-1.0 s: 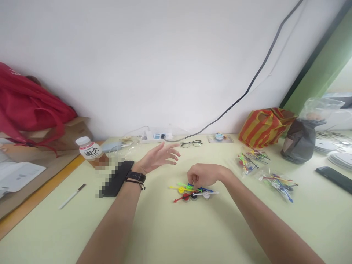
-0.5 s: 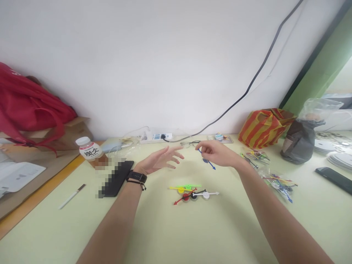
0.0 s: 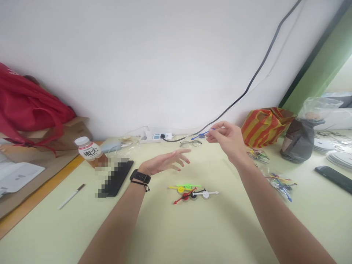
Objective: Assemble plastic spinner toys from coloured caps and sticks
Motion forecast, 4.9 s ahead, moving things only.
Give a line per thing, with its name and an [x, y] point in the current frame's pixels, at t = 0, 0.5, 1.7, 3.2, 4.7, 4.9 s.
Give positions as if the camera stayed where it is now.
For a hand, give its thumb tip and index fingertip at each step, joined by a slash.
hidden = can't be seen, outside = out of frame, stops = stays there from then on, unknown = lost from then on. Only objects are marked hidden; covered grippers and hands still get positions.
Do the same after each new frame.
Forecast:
blue spinner arrow: [201, 136] [194, 144] [182, 165] [179, 167] [178, 164] [177, 163]
green spinner arrow: [188, 187] [188, 187] [188, 187] [196, 141] [179, 158] [178, 158]
left hand: [178, 151]/[190, 152] [180, 152]/[194, 153] [176, 148]/[191, 150] [179, 154]/[190, 152] [173, 149]/[183, 146] [171, 148]/[181, 146]
right hand: [209, 129]/[212, 131] [199, 136]/[203, 137] [199, 141]/[200, 144] [205, 140]/[200, 140] [193, 152]/[194, 157] [188, 182]/[188, 183]

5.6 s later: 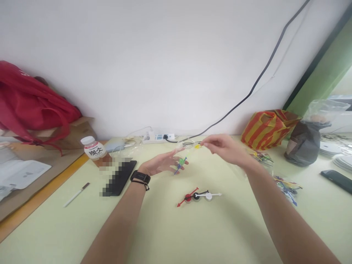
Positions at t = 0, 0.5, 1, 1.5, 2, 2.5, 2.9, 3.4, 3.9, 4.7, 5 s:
blue spinner arrow: [179, 166] [184, 169] [185, 168] [187, 169] [185, 168] [187, 150] [185, 155] [187, 159] [195, 161] [195, 163] [196, 164]
green spinner arrow: [182, 161] [187, 165] [188, 164] [190, 166] [188, 163] [185, 145] [179, 151] [182, 158] [190, 159] stops
yellow spinner arrow: [197, 146] [197, 149] [196, 146] [190, 152] [181, 168] [183, 153] [178, 154] [178, 158] [184, 161] stops
red spinner arrow: [188, 198] [188, 198] [188, 198] [188, 198] [188, 198] [188, 198] [188, 198] [185, 170] [201, 138] [202, 145] [205, 139]
small clear plastic bag: [180, 159] [185, 161] [185, 160] [188, 162] [185, 160] [181, 144] [179, 150] [182, 156] [189, 157] stops
left hand: [175, 151]/[186, 149] [181, 153]/[193, 153] [178, 149]/[193, 151] [182, 152]/[197, 156] [178, 147]/[194, 150] [184, 153]/[186, 143] [186, 156]/[186, 146] [192, 163]/[189, 153] [198, 164]/[197, 162] stops
right hand: [204, 146]/[201, 151] [204, 144]/[197, 146] [206, 143]/[201, 142] [197, 145]/[195, 147] [195, 150]/[194, 155] [200, 138]/[203, 142] [197, 191]/[195, 190] [194, 166]/[194, 169] [210, 135]/[206, 135] [208, 144]/[203, 147] [212, 137]/[207, 138]

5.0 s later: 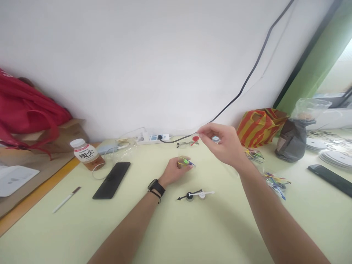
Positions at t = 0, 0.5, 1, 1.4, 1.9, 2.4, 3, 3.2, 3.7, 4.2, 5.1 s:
green spinner arrow: [186, 161] [187, 161] [181, 156] [180, 159] [183, 160] stops
red spinner arrow: [195, 139] [198, 144] [187, 155] [184, 156] [188, 159] [191, 160] [193, 162] [193, 162] [193, 162] [193, 162] hidden
black spinner arrow: [189, 196] [189, 196] [189, 196] [189, 195] [188, 154] [192, 140] [187, 152] [188, 156] [189, 157] [191, 157] [186, 161]
left hand: [193, 166]/[192, 161] [194, 167]/[192, 160] [189, 159]/[189, 159] [189, 163]/[189, 160] [193, 166]/[191, 163] [195, 168]/[194, 164] [196, 168]/[193, 158] [196, 168]/[193, 166] [195, 167]/[190, 169] [196, 169]/[194, 168] [194, 167]/[192, 164]
right hand: [204, 137]/[199, 137] [198, 146]/[192, 144] [194, 149]/[194, 154] [193, 201]/[189, 196] [188, 157]/[191, 155] [191, 140]/[193, 146] [189, 146]/[190, 152] [189, 150]/[189, 157] [190, 154]/[188, 159] [188, 147]/[195, 160] [192, 158]/[189, 154]

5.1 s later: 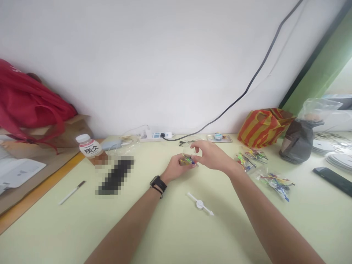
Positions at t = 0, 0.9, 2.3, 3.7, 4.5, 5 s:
green spinner arrow: [188, 160] [189, 158] [192, 162] [193, 165] [189, 168] [188, 168]
white spinner arrow: [200, 205] [200, 205] [192, 144] [195, 149] hidden hidden
left hand: [196, 165]/[194, 162] [195, 165]/[193, 163] [197, 167]/[196, 160] [192, 153]/[194, 154] [192, 154]/[194, 158] [190, 153]/[192, 158]
right hand: [194, 156]/[192, 152] [195, 173]/[202, 172] [198, 143]/[199, 150] [196, 139]/[197, 141] [192, 148]/[190, 147] [192, 148]/[188, 149]

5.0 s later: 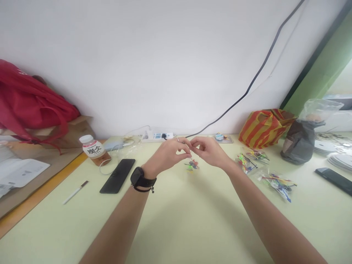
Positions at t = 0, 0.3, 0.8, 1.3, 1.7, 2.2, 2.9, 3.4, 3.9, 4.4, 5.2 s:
blue spinner arrow: [194, 166] [194, 166] [197, 172] [197, 171] [198, 171] [193, 168] [196, 157] [198, 166] [196, 166] [192, 163] [194, 164]
green spinner arrow: [190, 168] [189, 168] [192, 170] [192, 169] [192, 169] [188, 165] [189, 154] [188, 160] [188, 165] [186, 161] [187, 162]
yellow spinner arrow: hidden hidden hidden hidden hidden [187, 168] [187, 157] [186, 161] [185, 165] stops
red spinner arrow: [196, 164] [195, 163] [200, 170] [200, 169] [200, 168] [196, 166] [193, 157] [195, 167] [193, 167] [195, 161] [196, 161]
small clear plastic bag: [192, 161] [192, 160] [194, 164] [194, 164] [194, 163] [190, 160] [192, 152] [192, 162] [191, 161] [190, 157] [190, 157]
left hand: [191, 154]/[193, 159] [191, 154]/[192, 159] [191, 156]/[189, 156] [193, 156]/[191, 161] [190, 155]/[189, 159] [186, 151]/[184, 154] [193, 161]/[192, 146] [197, 162]/[198, 159] [193, 150]/[194, 152] [192, 145]/[193, 146] [185, 146]/[185, 143]
right hand: [193, 149]/[189, 150] [193, 149]/[189, 153] [199, 150]/[192, 155] [197, 148]/[190, 149] [200, 151]/[193, 149] [198, 153]/[201, 156] [201, 142]/[200, 146] [200, 146]/[202, 137] [197, 152]/[197, 139] [195, 150]/[196, 152] [193, 144]/[192, 146]

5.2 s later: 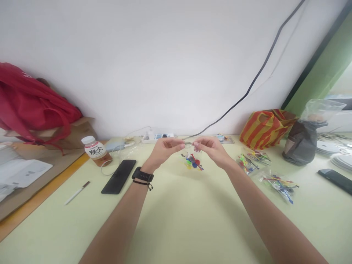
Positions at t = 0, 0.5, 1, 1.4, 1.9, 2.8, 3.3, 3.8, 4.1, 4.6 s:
blue spinner arrow: [195, 165] [192, 166] [192, 162] [192, 162] [191, 161] [189, 159] [196, 160] [191, 160] stops
green spinner arrow: [188, 163] [186, 164] [187, 160] [187, 160] [186, 159] [184, 156] [191, 158] [186, 158] stops
yellow spinner arrow: [188, 166] [186, 167] [187, 164] [187, 163] [185, 163] [183, 160] [191, 161] [185, 162] stops
red spinner arrow: [197, 162] [196, 163] [195, 160] [196, 159] [195, 158] [192, 157] [199, 157] [195, 158] stops
small clear plastic bag: [191, 158] [190, 159] [189, 154] [189, 155] [188, 153] [187, 152] [192, 152] [189, 153] stops
left hand: [186, 147]/[186, 144] [180, 148]/[181, 146] [183, 147]/[182, 140] [179, 147]/[178, 145] [177, 144]/[178, 143] [181, 144]/[180, 142] [183, 148]/[182, 143] [178, 143]/[179, 143] [182, 145]/[181, 141] [182, 146]/[181, 146]
right hand: [194, 144]/[193, 147] [198, 146]/[195, 146] [195, 146]/[193, 140] [197, 146]/[196, 143] [199, 142]/[198, 142] [196, 142]/[195, 142] [198, 140]/[196, 140] [197, 141]/[195, 140] [196, 141]/[194, 140] [195, 145]/[193, 144]

